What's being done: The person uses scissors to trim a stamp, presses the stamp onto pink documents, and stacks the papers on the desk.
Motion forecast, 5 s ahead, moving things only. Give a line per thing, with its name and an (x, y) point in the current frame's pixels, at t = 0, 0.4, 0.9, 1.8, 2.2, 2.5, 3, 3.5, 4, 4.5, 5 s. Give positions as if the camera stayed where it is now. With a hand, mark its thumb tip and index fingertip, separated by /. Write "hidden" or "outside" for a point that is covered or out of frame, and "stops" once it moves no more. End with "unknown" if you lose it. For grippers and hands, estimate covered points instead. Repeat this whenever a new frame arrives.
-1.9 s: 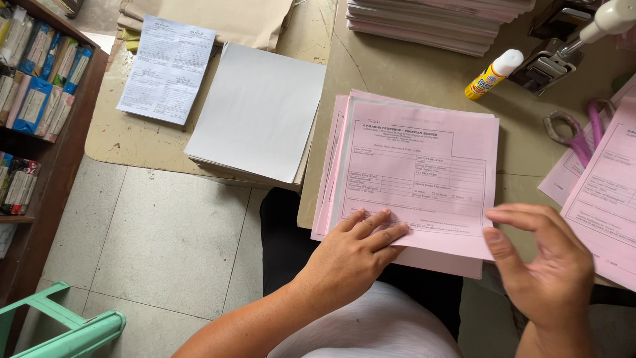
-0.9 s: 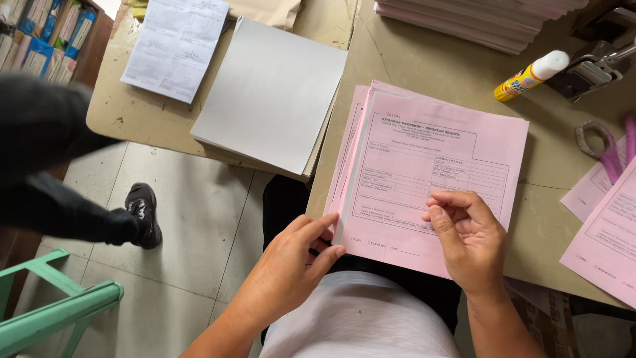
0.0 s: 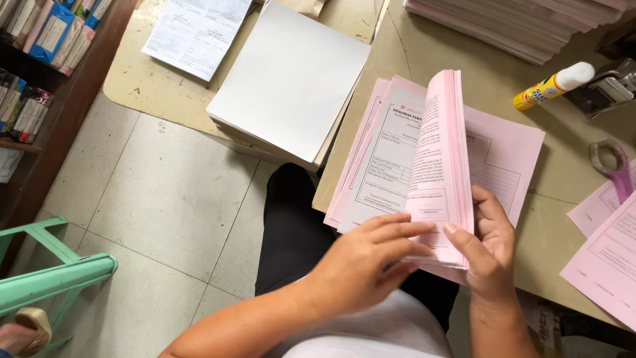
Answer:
bundle of pink forms with cardboard backing: (437, 179) (435, 179) (432, 184) (415, 146) (417, 157) (433, 157) (465, 158) (475, 153) (457, 146) (461, 157) (408, 140)
left hand: (409, 258)/(422, 246) (350, 268)/(345, 262) (407, 268)/(416, 259) (370, 160)/(357, 127) (387, 165)/(370, 125) (400, 165)/(370, 129) (392, 156)/(367, 108) (378, 147)/(370, 127) (387, 138)/(376, 114) (406, 165)/(397, 148) (367, 171)/(382, 151)
right hand: (453, 226)/(454, 191) (474, 221)/(459, 188) (473, 119)/(474, 93) (511, 174)/(519, 148) (517, 184)/(530, 161) (529, 189)/(548, 158) (590, 186)/outside (625, 198)/outside (580, 183)/(633, 167) (523, 189)/(557, 163) (537, 197)/(533, 155)

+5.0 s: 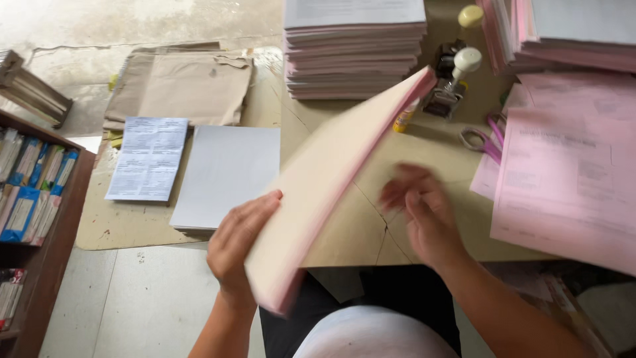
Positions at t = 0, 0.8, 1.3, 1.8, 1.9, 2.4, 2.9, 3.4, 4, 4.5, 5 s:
bundle of pink forms with cardboard backing: (333, 184) (356, 181) (314, 70) outside outside outside stops
bundle of white and pink forms: (584, 22) (584, 22) (584, 22) (584, 22) (584, 22) (584, 22) (584, 22) (593, 15) (608, 2) hidden hidden
left hand: (276, 219)/(284, 201) (293, 215)/(288, 195) (266, 117)/(260, 108) outside outside outside (599, 60)/(622, 22) (591, 57)/(614, 28) (611, 25)/(635, 24) unknown
right hand: (406, 189)/(400, 162) (405, 218)/(396, 212) (421, 194)/(418, 165) (405, 202)/(408, 173) (404, 203)/(406, 175) (456, 204)/(452, 188) (463, 221)/(458, 210) (462, 221)/(458, 212) (458, 222)/(454, 212) (458, 217)/(454, 211) (467, 213)/(459, 204)

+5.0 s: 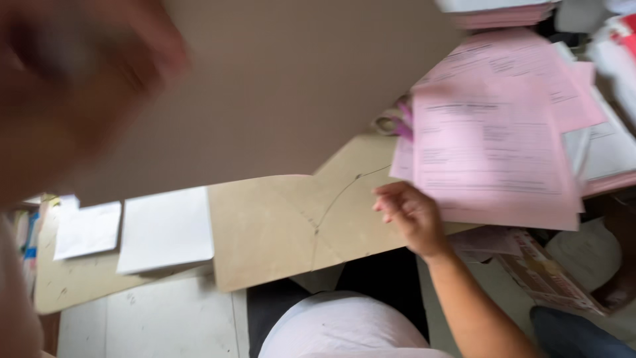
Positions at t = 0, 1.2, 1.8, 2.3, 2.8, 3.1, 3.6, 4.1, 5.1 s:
bundle of white and pink forms: hidden (274, 232) (254, 233) (278, 216) (269, 180) (248, 172) outside (202, 40) (173, 64)
pink form with red markings: hidden hidden (184, 319) (184, 319) (184, 319) (184, 319) (184, 319) (184, 319) (232, 272)
right hand: (380, 202)/(373, 195) (333, 218)/(340, 176) (295, 252)/(298, 210) (349, 227)/(339, 183) (310, 215)/(305, 199) (317, 192)/(321, 176) outside (274, 8)/(309, 12) (310, 203)/(306, 189)

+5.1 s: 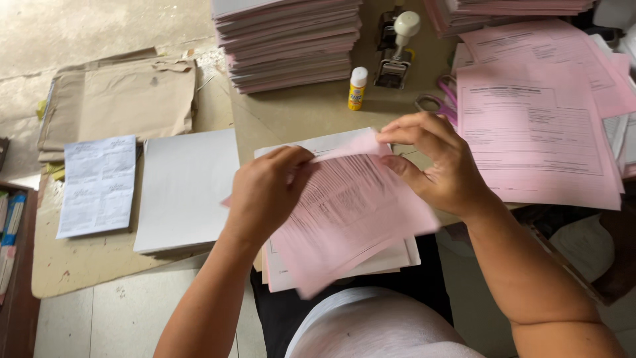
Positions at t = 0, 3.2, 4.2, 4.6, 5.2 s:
pink form with red markings: (336, 211) (323, 192) stops
loose pink form: (535, 134) (465, 140) stops
left hand: (312, 169)/(310, 157) (249, 220)/(225, 191) (251, 217)/(228, 189) (250, 217)/(228, 190) (255, 215)/(232, 188)
right hand: (385, 160)/(384, 145) (483, 189)/(482, 175) (391, 180)/(387, 171) (389, 181)/(385, 173) (398, 36)/(413, 7)

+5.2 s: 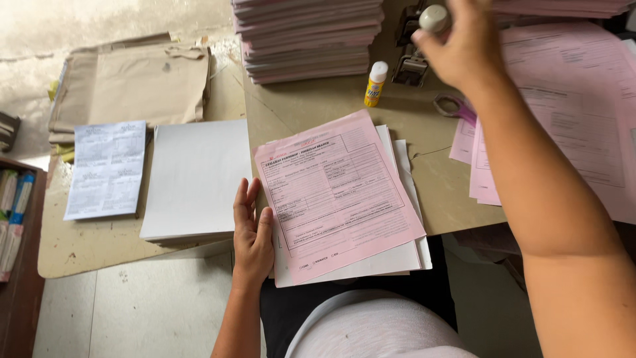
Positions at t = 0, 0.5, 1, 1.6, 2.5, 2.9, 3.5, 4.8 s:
metal numbering stamp with white handle: (417, 55) (374, 155) (306, 251) (310, 255) (313, 257) (313, 257) (305, 254) (315, 254)
loose pink form: (571, 134) (571, 134) (558, 140) (557, 141) outside (552, 259) (523, 245) hidden
loose pink form: hidden hidden hidden hidden (553, 142) (553, 142) (553, 142) (585, 107)
left hand: (266, 211)/(245, 181) (281, 191)/(327, 169) (271, 198)/(318, 195) (280, 206)/(324, 199) (288, 209)/(330, 201) stops
right hand: (425, 33)/(443, 2) (402, 189)/(417, 175) (514, 222)/(504, 169) (557, 206)/(551, 195) outside (539, 275)/(542, 284) (496, 247)/(500, 239) (632, 170)/(619, 144)

